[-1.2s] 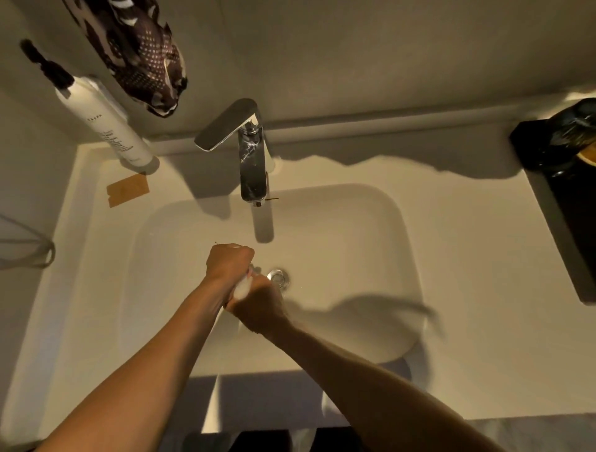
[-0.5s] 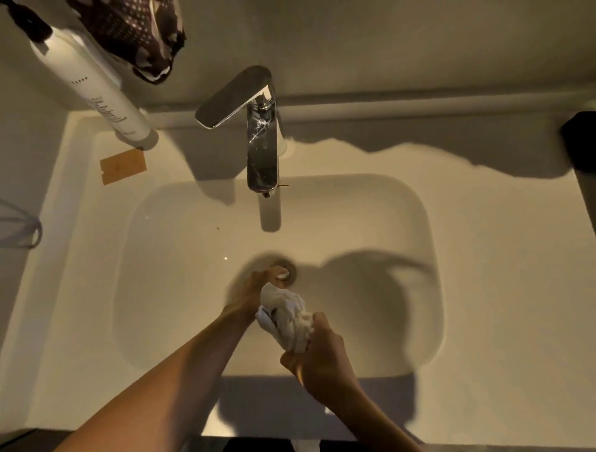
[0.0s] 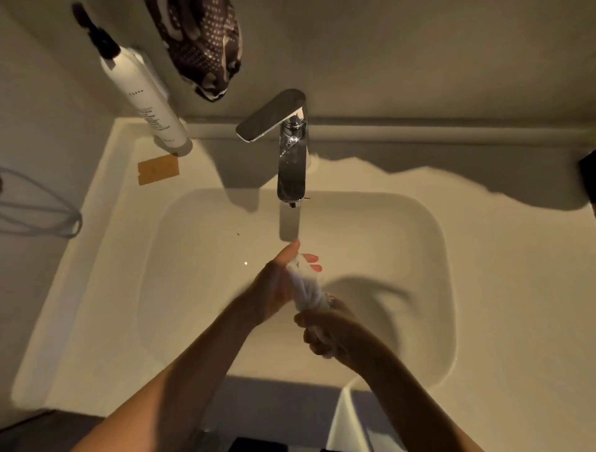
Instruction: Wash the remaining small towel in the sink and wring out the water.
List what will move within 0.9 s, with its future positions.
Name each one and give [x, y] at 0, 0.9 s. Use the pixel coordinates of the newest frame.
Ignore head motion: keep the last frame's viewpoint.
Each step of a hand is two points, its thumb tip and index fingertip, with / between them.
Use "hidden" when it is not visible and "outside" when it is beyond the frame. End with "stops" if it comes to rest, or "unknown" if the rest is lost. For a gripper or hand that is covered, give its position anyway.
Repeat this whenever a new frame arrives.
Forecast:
small white towel with dark stripes: [309, 294] [298, 258]
left hand: [305, 246]/[314, 276] [295, 238]/[303, 250]
right hand: [299, 324]/[302, 314] [273, 281]/[299, 264]

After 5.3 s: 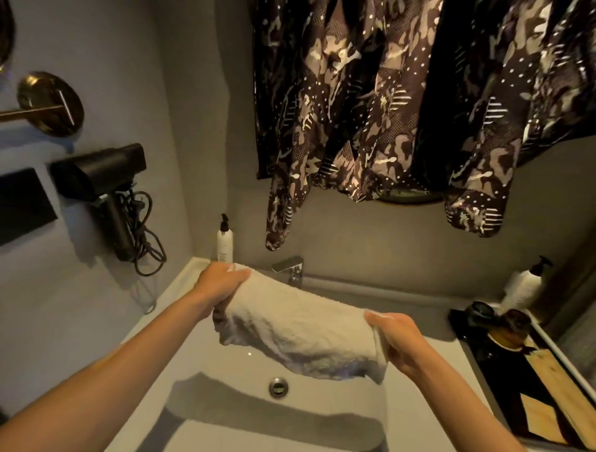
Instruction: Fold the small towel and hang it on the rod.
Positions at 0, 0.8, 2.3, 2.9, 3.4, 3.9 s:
small white towel with dark stripes: [300, 328] [335, 353] outside outside outside outside
left hand: [250, 270]/[248, 279] [336, 308]/[342, 303] outside outside outside outside
right hand: [361, 320]/[362, 331] [365, 333]/[368, 312] outside outside outside outside

